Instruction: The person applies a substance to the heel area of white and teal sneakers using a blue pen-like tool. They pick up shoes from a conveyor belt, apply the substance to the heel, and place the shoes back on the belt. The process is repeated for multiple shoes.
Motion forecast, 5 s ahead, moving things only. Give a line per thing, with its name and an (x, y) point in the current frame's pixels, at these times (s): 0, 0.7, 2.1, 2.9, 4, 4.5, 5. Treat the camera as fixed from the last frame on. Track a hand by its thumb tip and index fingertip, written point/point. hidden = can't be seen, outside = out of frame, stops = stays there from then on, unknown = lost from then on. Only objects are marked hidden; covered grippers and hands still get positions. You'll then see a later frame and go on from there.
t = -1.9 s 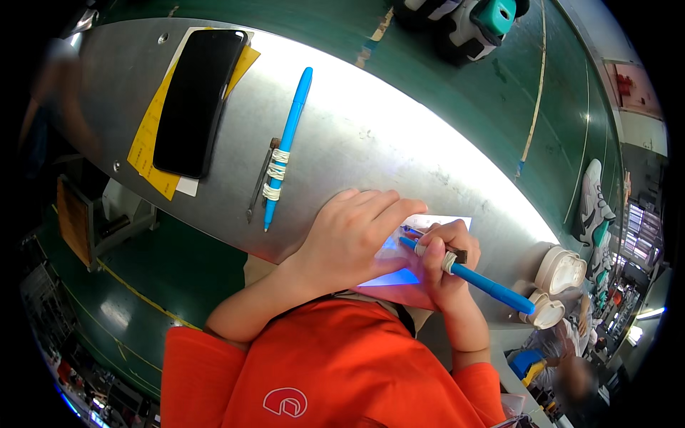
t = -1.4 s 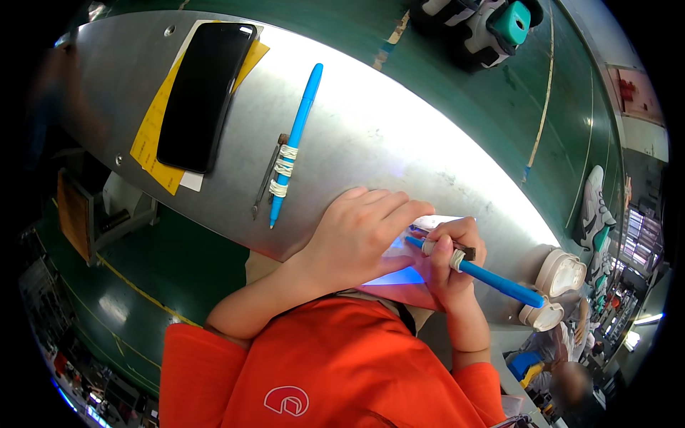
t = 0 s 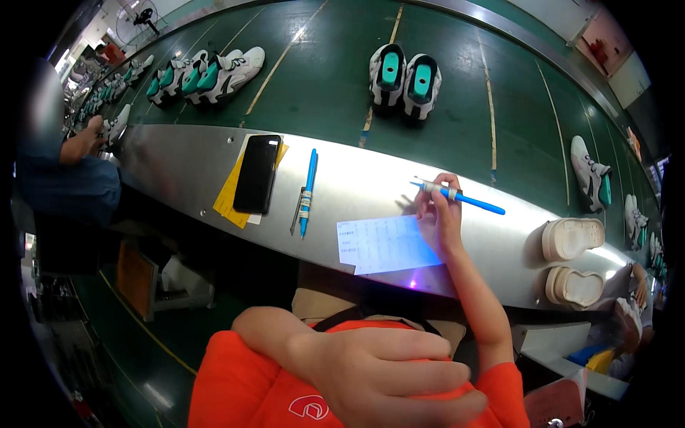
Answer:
blue pen tool with rubber bands: (458, 197) (465, 241) (474, 294) (476, 285) (482, 298) (484, 306) (534, 335)
blue pen tool with rubber bands: (308, 194) (329, 187) (467, 305) (466, 297) (475, 308) (473, 316) (515, 341)
white paper form: (387, 244) (387, 244) (363, 244) (217, 164) stops
white and teal sneaker: (422, 89) (422, 89) (422, 89) (422, 89) (399, 214) (380, 206) (416, 270)
left hand: (438, 414)/outside (323, 208)/(308, 202) (330, 278)/(350, 268) (344, 162)/(343, 147) (389, 282)/(359, 207) (413, 158)/(407, 150) (450, 272)/(459, 234)
right hand: (436, 180)/(435, 182) (454, 238)/(443, 227) (463, 293)/(467, 284) (470, 279)/(464, 280) (482, 289)/(475, 291) (478, 303)/(479, 296) (522, 338)/(540, 324)

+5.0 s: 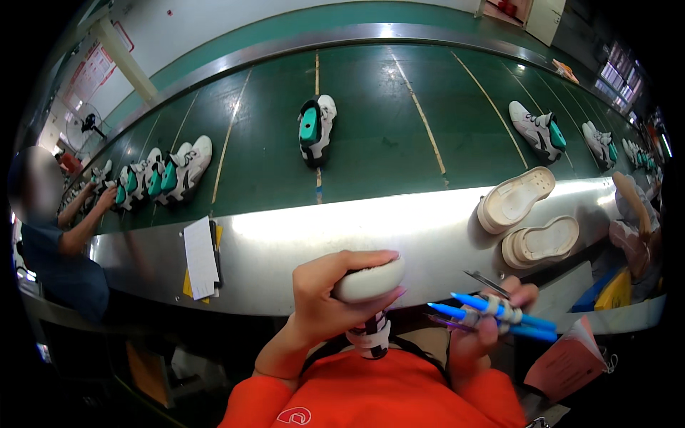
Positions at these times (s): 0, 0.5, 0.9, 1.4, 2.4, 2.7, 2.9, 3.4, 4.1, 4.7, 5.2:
blue pen tool with rubber bands: (501, 311) (437, 325) (441, 327) (443, 302) (436, 290) (448, 303) (454, 335) (393, 377) (382, 375) (285, 239) (290, 220)
blue pen tool with rubber bands: (488, 322) (431, 338) (428, 328) (433, 318) (428, 308) (441, 320) (446, 347) (415, 393) (396, 393) (291, 266) (297, 243)
white and teal sneaker: (369, 297) (357, 286) (351, 287) (346, 288) (331, 276) (324, 279) (302, 294) (305, 295) (305, 291) (291, 246) (292, 233)
left hand: (397, 289)/(387, 258) (390, 279)/(381, 241) (386, 281)/(377, 242) (378, 281)/(370, 245) (348, 346)/(353, 337) (335, 332)/(336, 331) (325, 351)/(302, 282) (328, 348)/(307, 279) (322, 348)/(296, 272) (305, 297)/(266, 198) (300, 283)/(262, 185)
right hand: (485, 319)/(508, 298) (397, 336)/(461, 325) (398, 337)/(458, 322) (406, 309)/(467, 282) (446, 277)/(429, 282) (460, 292)/(440, 295) (472, 331)/(444, 323) (395, 391)/(391, 355) (386, 395)/(385, 356) (247, 259)/(284, 250) (260, 217)/(284, 219)

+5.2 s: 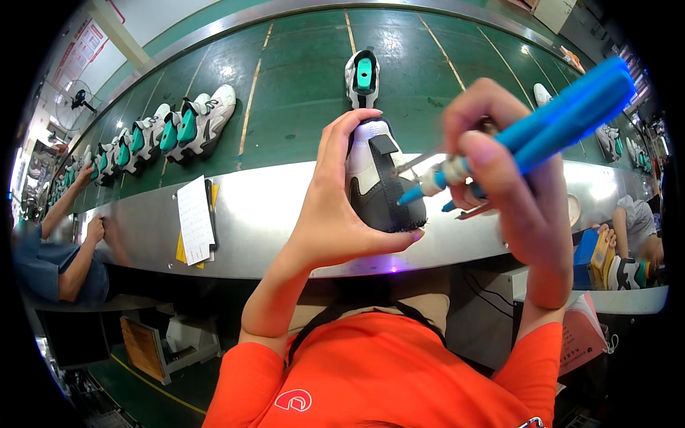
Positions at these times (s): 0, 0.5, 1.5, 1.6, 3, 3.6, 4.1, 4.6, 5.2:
blue pen tool with rubber bands: (512, 141) (496, 248) (451, 256) (451, 255) (456, 306) (458, 300) (483, 260) (445, 259) (456, 287)
blue pen tool with rubber bands: (519, 164) (484, 263) (448, 268) (448, 267) (427, 295) (437, 300) (467, 277) (434, 277) (438, 307)
white and teal sneaker: (383, 177) (391, 256) (432, 91) stops
white and teal sneaker: (363, 78) (363, 78) (327, 182) (332, 192) (339, 242) (339, 245) (314, 196) (311, 238) (281, 243)
left hand: (413, 228)/(377, 114) (386, 306)/(397, 330) (317, 223)/(288, 169) (326, 239)/(290, 178) (374, 242)/(364, 196) (372, 248)/(367, 199) (325, 148)/(308, 126) (323, 316)/(322, 296) (312, 299)/(297, 244)
right hand: (492, 132)/(473, 143) (507, 236)/(493, 239) (453, 245)/(442, 252) (452, 244)/(440, 252) (414, 305)/(470, 296) (400, 314)/(469, 292) (484, 264)/(493, 248) (458, 246)/(442, 250) (479, 279)/(457, 277)

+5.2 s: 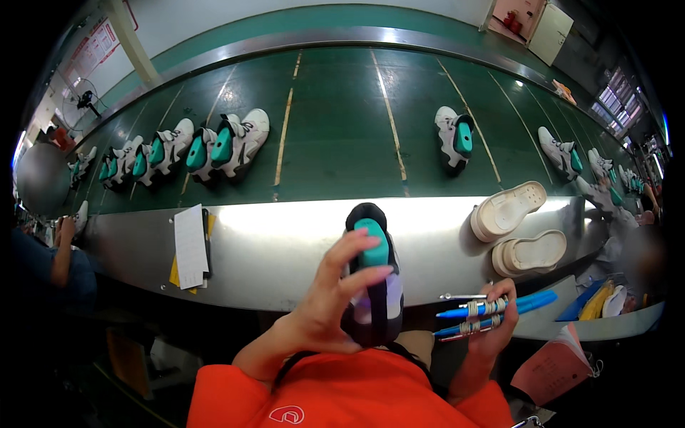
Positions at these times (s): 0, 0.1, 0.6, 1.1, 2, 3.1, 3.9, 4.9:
blue pen tool with rubber bands: (496, 306) (499, 326) (469, 345) (459, 348) (452, 259) (447, 308) (407, 300) (398, 302)
blue pen tool with rubber bands: (482, 324) (493, 337) (493, 353) (479, 359) (469, 277) (439, 321) (400, 318) (389, 319)
white and teal sneaker: (371, 275) (373, 274) (376, 275) (370, 275) (366, 236) (428, 135) stops
white and teal sneaker: (240, 142) (240, 142) (240, 142) (240, 142) (240, 142) (240, 142) (247, 139) (295, 249)
left hand: (377, 327)/(392, 275) (381, 330)/(393, 267) (385, 325)/(393, 267) (376, 323)/(380, 263) (369, 279)/(345, 182) (391, 228)/(401, 187) (248, 152)/(229, 137) (283, 211)/(272, 190)
right hand: (515, 297)/(494, 299) (518, 322)/(496, 316) (480, 359)/(459, 332) (468, 366)/(450, 337) (440, 266)/(436, 246) (458, 301)/(443, 301) (414, 291)/(402, 297) (409, 292)/(395, 298)

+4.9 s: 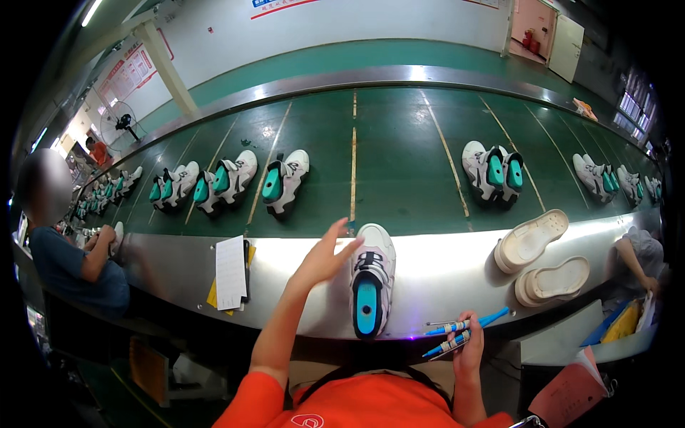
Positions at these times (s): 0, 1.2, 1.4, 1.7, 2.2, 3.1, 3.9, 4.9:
blue pen tool with rubber bands: (467, 324) (452, 352) (451, 351) (462, 343) (469, 329) (457, 339) (399, 388) (379, 388)
blue pen tool with rubber bands: (458, 340) (429, 348) (429, 346) (445, 349) (461, 345) (444, 358) (418, 400) (391, 401)
white and teal sneaker: (371, 280) (370, 320) (371, 322) (373, 325) (343, 292) (324, 311) (324, 311) (311, 309)
left hand: (363, 245)/(348, 225) (391, 310)/(381, 279) (390, 313)/(381, 280) (388, 317)/(382, 285) (341, 248)/(322, 236) (327, 359)/(317, 303) (326, 356)/(326, 298) (312, 352)/(309, 294)
right hand: (476, 315)/(463, 321) (413, 368)/(462, 347) (411, 363)/(466, 344) (423, 364)/(475, 338) (476, 328)/(475, 319) (469, 335)/(459, 331) (395, 405)/(394, 380) (373, 405)/(376, 380)

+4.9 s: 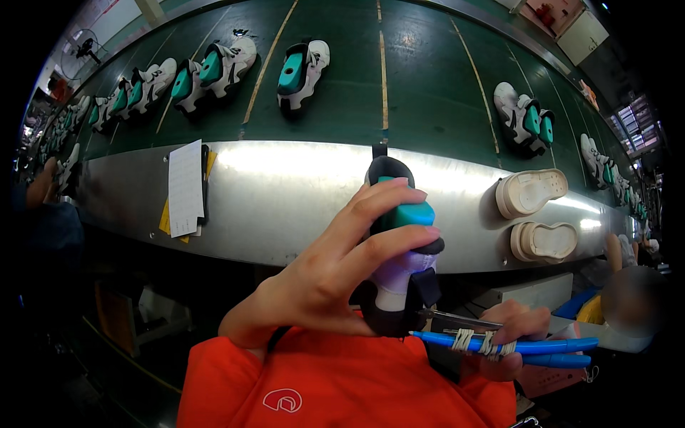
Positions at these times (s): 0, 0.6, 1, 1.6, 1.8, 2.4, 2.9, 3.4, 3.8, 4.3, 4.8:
blue pen tool with rubber bands: (503, 346) (551, 272) (548, 210) (464, 246) (460, 233) (441, 238) (433, 235) (429, 235) (427, 232) (428, 231) (455, 337)
blue pen tool with rubber bands: (522, 358) (565, 295) (557, 239) (454, 262) (449, 249) (431, 252) (423, 251) (419, 254) (416, 250) (413, 247) (420, 323)
white and teal sneaker: (398, 248) (389, 222) (375, 185) (344, 235) (339, 136) (344, 76) stops
white and teal sneaker: (302, 75) (302, 75) (302, 75) (302, 75) (302, 75) (304, 74) (277, 107) (302, 189) (302, 186) (297, 247) (305, 255)
left hand: (402, 310)/(438, 234) (397, 281)/(420, 161) (390, 249)/(388, 117) (341, 301)/(360, 311) (350, 222)/(360, 181) (305, 93)/(274, 73) (268, 126)/(261, 116) (317, 259)/(273, 195) (306, 137)/(282, 112) (322, 233)/(273, 156) (339, 252)/(325, 206)
right hand: (506, 367)/(491, 337) (516, 303)/(506, 262) (509, 228)/(498, 199) (471, 238)/(460, 239) (466, 227)/(455, 229) (447, 231)/(438, 231) (442, 229)/(430, 229) (439, 228)/(425, 230) (436, 221)/(424, 223) (418, 238)/(425, 226) (419, 346)/(464, 319)

